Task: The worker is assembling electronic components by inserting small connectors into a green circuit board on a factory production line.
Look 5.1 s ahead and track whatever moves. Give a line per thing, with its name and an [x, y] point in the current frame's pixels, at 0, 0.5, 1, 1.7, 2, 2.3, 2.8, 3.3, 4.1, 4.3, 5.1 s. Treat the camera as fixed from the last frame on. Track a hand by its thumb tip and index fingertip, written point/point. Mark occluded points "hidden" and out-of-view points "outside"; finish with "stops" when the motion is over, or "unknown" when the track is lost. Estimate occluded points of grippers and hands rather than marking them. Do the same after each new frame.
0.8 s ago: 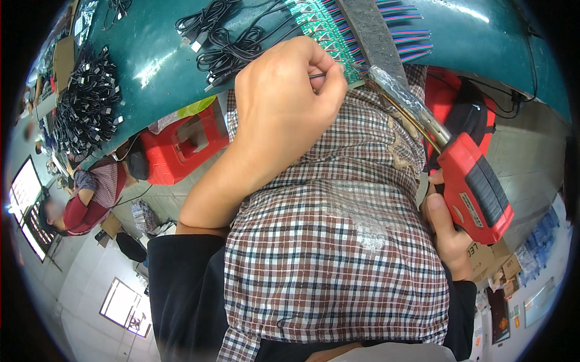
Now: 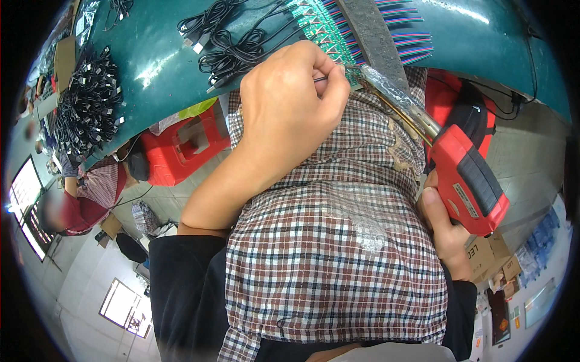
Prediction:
red soldering gun: [458, 166] [465, 173] [463, 172] [458, 171] [463, 175] [470, 179] [492, 165] [498, 151] [499, 153] [499, 160] [468, 181]
black USB cable: [321, 79] [319, 77] [321, 78] [324, 82] [325, 83] [328, 83] [316, 80] [303, 76] [303, 76] [303, 76] hidden
black USB cable: hidden hidden hidden hidden hidden hidden hidden [122, 1] [232, 2] [289, 30] [317, 83]
left hand: [337, 72]/[325, 77] [337, 71]/[325, 76] [336, 69]/[323, 70] [337, 72]/[324, 77] [336, 77]/[323, 80] [338, 75]/[324, 79] [343, 76]/[334, 78] [141, 7]/[129, 14] [217, 4]/[223, 2] [282, 34]/[285, 31] [334, 74]/[324, 78]
right hand: [425, 192]/[429, 182] [424, 198]/[429, 184] [427, 193]/[432, 182] [424, 200]/[428, 188] [425, 201]/[430, 188] [431, 201]/[434, 196] [454, 187]/[451, 175] [466, 170]/[461, 163] [465, 169]/[462, 165] [460, 178]/[457, 176] [431, 203]/[434, 189]

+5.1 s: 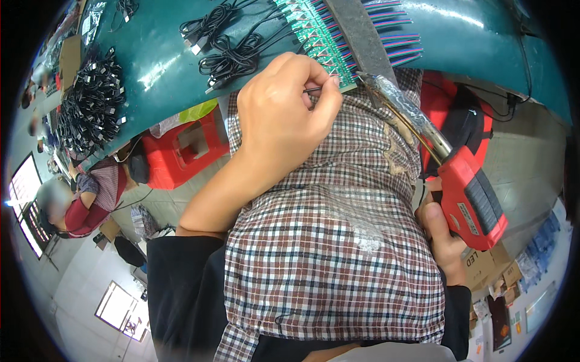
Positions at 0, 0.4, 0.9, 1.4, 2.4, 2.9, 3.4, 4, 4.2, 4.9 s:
red soldering gun: [462, 183] [451, 175] [456, 182] [454, 183] [458, 186] hidden hidden hidden hidden hidden
green circuit board with ribbon wires: [317, 40] [317, 40] [317, 40] [317, 40] [317, 40] [317, 40] [317, 40] [317, 40] [317, 40] [306, 59]
dark metal bar with red tip: [361, 38] [361, 38] [361, 38] [361, 38] [361, 38] [361, 38] [361, 38] [361, 38] [361, 38] outside
black USB cable: [313, 90] [316, 89] [318, 88] [317, 91] [319, 91] [316, 100] [327, 97] hidden hidden hidden
left hand: [330, 81]/[320, 85] [332, 82]/[319, 85] [332, 82]/[319, 85] [332, 86]/[321, 88] [332, 89]/[323, 86] [331, 96]/[319, 95] [340, 96]/[329, 95] [329, 75]/[316, 68] [295, 10]/outside [274, 39]/[252, 31]
right hand: [426, 205]/[429, 191] [420, 201]/[422, 187] [425, 202]/[427, 191] [422, 209]/[424, 188] [423, 208]/[426, 201] [524, 166]/[522, 145] [534, 66]/[528, 49] unknown

